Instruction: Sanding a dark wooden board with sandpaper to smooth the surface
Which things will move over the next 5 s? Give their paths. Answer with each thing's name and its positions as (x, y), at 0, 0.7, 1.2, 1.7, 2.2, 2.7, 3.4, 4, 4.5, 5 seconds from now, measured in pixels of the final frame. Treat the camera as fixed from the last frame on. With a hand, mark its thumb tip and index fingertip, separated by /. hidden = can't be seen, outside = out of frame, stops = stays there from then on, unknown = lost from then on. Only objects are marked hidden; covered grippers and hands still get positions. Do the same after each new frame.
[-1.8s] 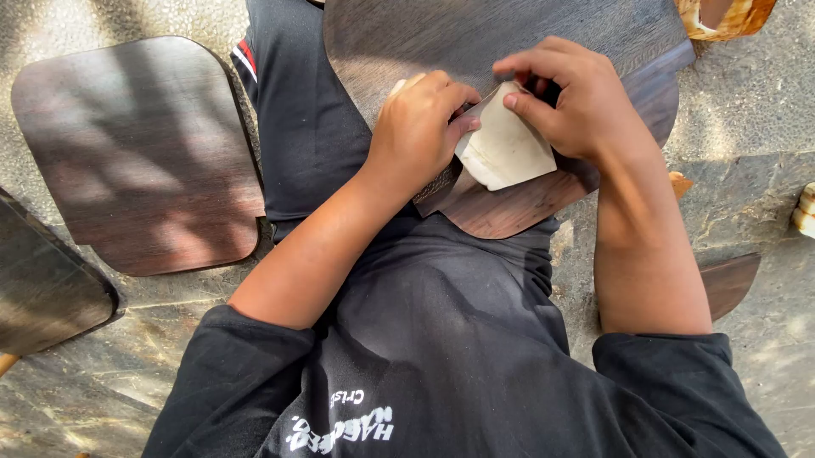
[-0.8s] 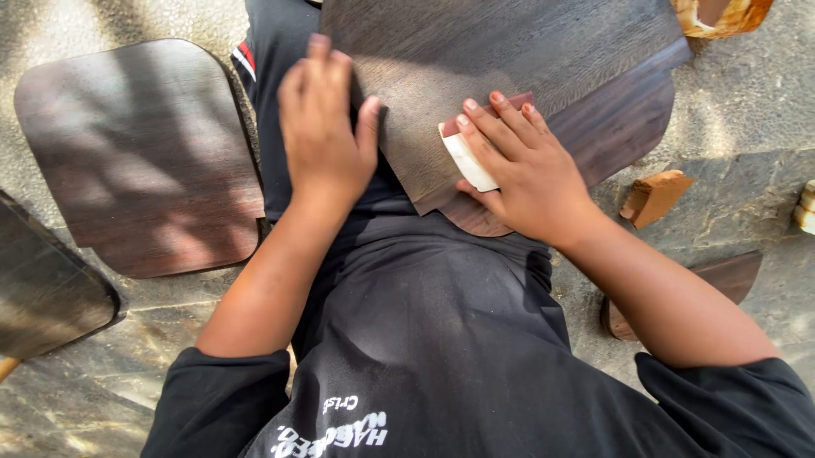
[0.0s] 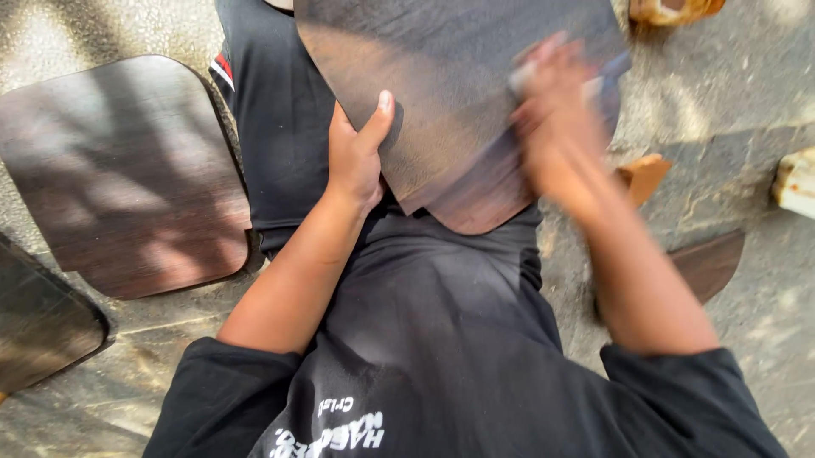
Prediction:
dark wooden board with rounded corners: (458, 61) (469, 64) (459, 68) (459, 67) (481, 62) (472, 63) (463, 49) (467, 52) (461, 55) (459, 55)
folded sandpaper piece: (554, 79) (448, 108) (531, 1) outside outside (429, 1) (476, 87) (552, 144) (558, 156) (538, 143)
left hand: (384, 102)/(379, 77) (390, 122)/(386, 109) (397, 128)/(387, 113) (406, 130)/(388, 122) (408, 137)/(400, 121) (386, 119)/(393, 121) (376, 101)/(380, 91) (370, 95)/(365, 89) (368, 96)/(371, 87) (362, 97)/(363, 88)
right hand: (539, 98)/(535, 49) (432, 153)/(413, 106) (504, 5)/(499, 6) (376, 90)/(350, 40) (364, 28)/outside (405, 59)/(383, 5) (465, 123)/(445, 86) (536, 179)/(528, 159) (543, 162)/(525, 143) (515, 177)/(499, 139)

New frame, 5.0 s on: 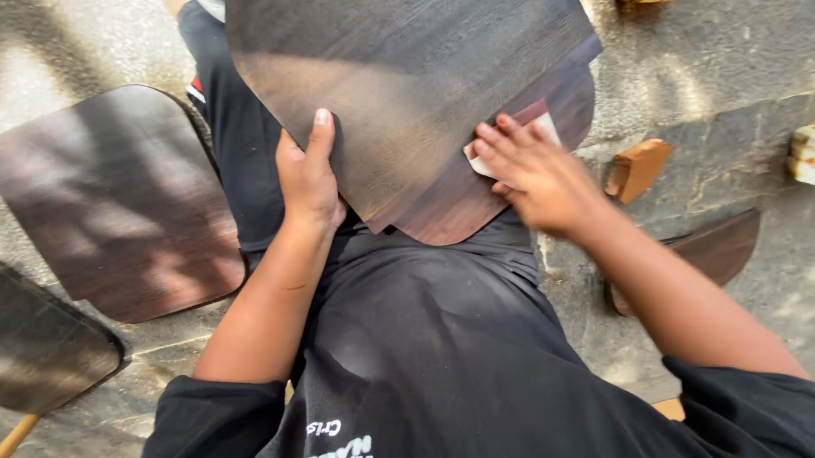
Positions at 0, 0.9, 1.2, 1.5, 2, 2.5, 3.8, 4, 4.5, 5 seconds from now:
dark wooden board with rounded corners: (414, 64) (419, 73) (426, 71) (415, 65) (414, 60) (420, 70) (411, 57) (416, 59) (416, 58) (407, 89)
folded sandpaper piece: (512, 140) (491, 1) (451, 5) hidden hidden hidden (584, 55) (524, 147) outside (540, 82)
left hand: (320, 120)/(323, 109) (325, 137)/(327, 124) (328, 141)/(328, 127) (330, 140)/(327, 123) (334, 143)/(332, 128) (333, 142)/(328, 127) (316, 117)/(308, 99) (309, 118)/(313, 99) (292, 106)/(309, 85) outside
right hand: (492, 178)/(472, 141) (476, 31)/(453, 13) (462, 28)/(441, 12) outside outside unknown

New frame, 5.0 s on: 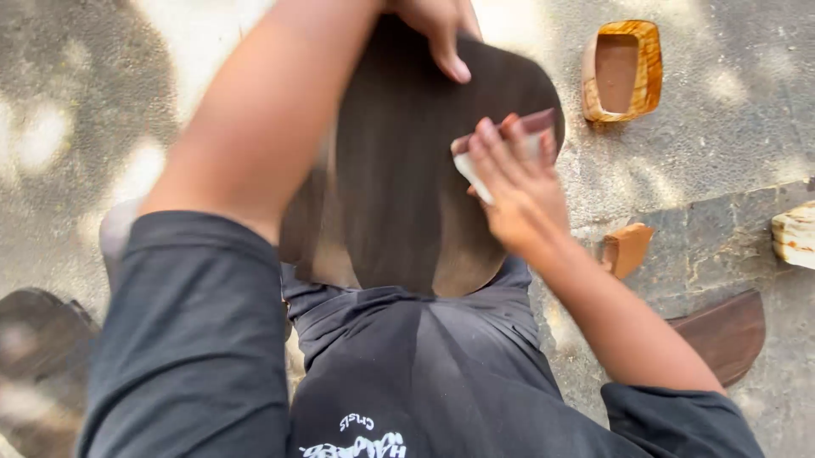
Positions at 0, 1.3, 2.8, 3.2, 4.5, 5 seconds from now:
dark wooden board with rounded corners: (414, 159) (422, 161) (412, 156) (409, 162) (408, 173) (409, 215)
folded sandpaper piece: (504, 150) (503, 172) (458, 82) (450, 111) (448, 122) (448, 160)
left hand: (471, 91)/(482, 82) (307, 127)/(294, 128) (290, 128)/(287, 121) (298, 134)/(287, 128) unknown
right hand: (472, 177)/(476, 132) (506, 193)/(485, 175) (457, 118)/(447, 102) (436, 149)/(433, 138) (435, 144)/(428, 112) (438, 189)/(429, 156)

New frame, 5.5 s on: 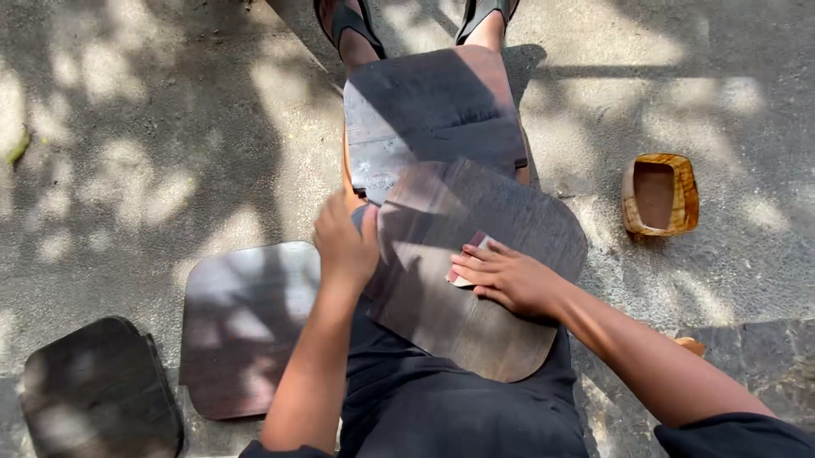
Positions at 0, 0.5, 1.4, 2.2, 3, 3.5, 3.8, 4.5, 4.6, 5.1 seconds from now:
folded sandpaper piece: (471, 260) (495, 204) (466, 199) (413, 173) (471, 165) (470, 168) (484, 166) (479, 210) (512, 183) (557, 216)
left hand: (373, 209)/(344, 194) (386, 226)/(368, 230) (378, 225)/(370, 238) (371, 228)/(372, 241) (379, 231)/(366, 243) (383, 235)/(369, 248) (378, 228)/(364, 240) (379, 229)/(363, 239) (379, 230)/(361, 241) (390, 230)/(366, 240)
right hand: (478, 276)/(459, 255) (478, 236)/(472, 211) (458, 229)/(446, 206) (411, 215)/(403, 205) (459, 195)/(447, 173) (456, 195)/(446, 176) (462, 191)/(456, 165) (475, 242)/(467, 232) (493, 217)/(486, 199) (547, 254)/(529, 243)

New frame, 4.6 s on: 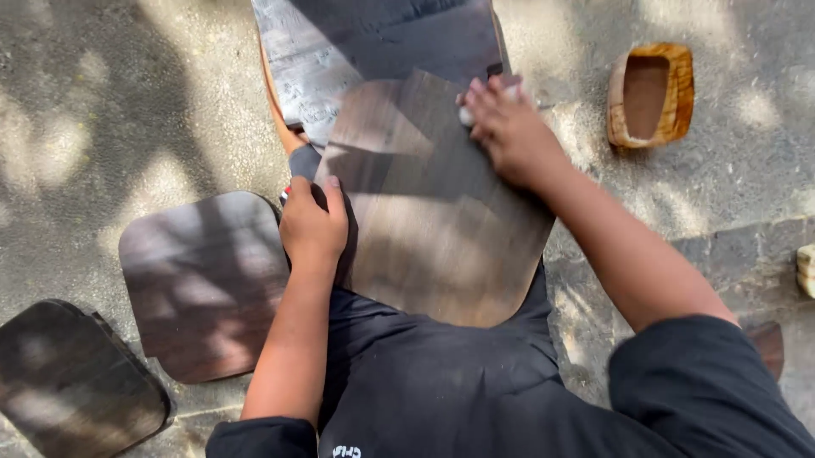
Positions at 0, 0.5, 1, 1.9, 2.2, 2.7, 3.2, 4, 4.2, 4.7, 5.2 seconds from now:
dark wooden board with rounded corners: (436, 197) (440, 194) (435, 192) (431, 192) (451, 113) (467, 185) (444, 188) (443, 202) (445, 196) (429, 186) (413, 191)
folded sandpaper piece: (490, 102) (545, 137) (542, 166) (484, 42) (729, 54) (648, 187) (542, 215) (546, 220) (539, 213) (547, 188) (554, 193)
left hand: (336, 179)/(318, 192) (348, 177)/(324, 189) (321, 174)/(317, 184) (347, 207)/(319, 189) (339, 275)/(303, 222) (457, 296)/(466, 282) (461, 309)/(480, 288) (435, 279)/(438, 259) (428, 267)/(428, 246) (384, 255)/(385, 230) (375, 254)/(378, 232)
right hand: (469, 147)/(459, 125) (532, 183)/(512, 171) (526, 203)/(507, 184) (466, 71)/(454, 48) (781, 70)/(775, 36) (623, 202)/(632, 158) (516, 243)/(520, 207) (534, 240)/(537, 204) (523, 251)/(519, 215) (528, 231)/(518, 197) (532, 221)/(533, 193)

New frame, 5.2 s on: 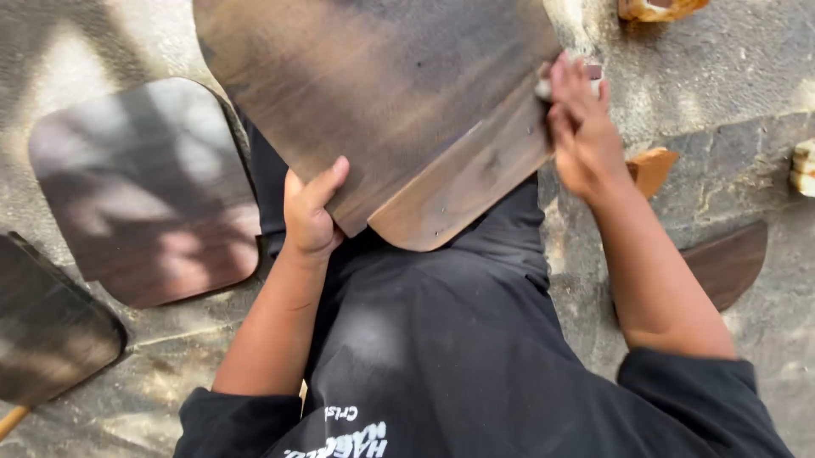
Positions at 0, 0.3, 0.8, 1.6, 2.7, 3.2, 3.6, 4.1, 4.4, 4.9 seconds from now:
dark wooden board with rounded corners: (388, 74) (372, 69) (371, 69) (366, 64) (337, 66) (364, 66) (352, 83) (325, 75) (366, 63) (404, 92)
folded sandpaper piece: (569, 79) (488, 117) (452, 156) (505, 142) (537, 45) (428, 181) (508, 108) (566, 68) (447, 136) outside
left hand: (341, 162)/(343, 132) (353, 149)/(340, 129) (367, 148)/(350, 123) (355, 135)/(331, 106) (291, 166)/(287, 134) (327, 154)/(312, 123) (322, 162)/(320, 127) (358, 232)/(351, 189) (367, 209)/(345, 165) (390, 206)/(381, 169)
right hand: (538, 117)/(540, 80) (463, 170)/(446, 121) (436, 215)/(421, 196) (475, 193)/(464, 147) (519, 83)/(516, 38) (428, 221)/(405, 183) (479, 161)/(468, 123) (554, 82)/(556, 22) (438, 181)/(425, 130) (500, 19)/outside

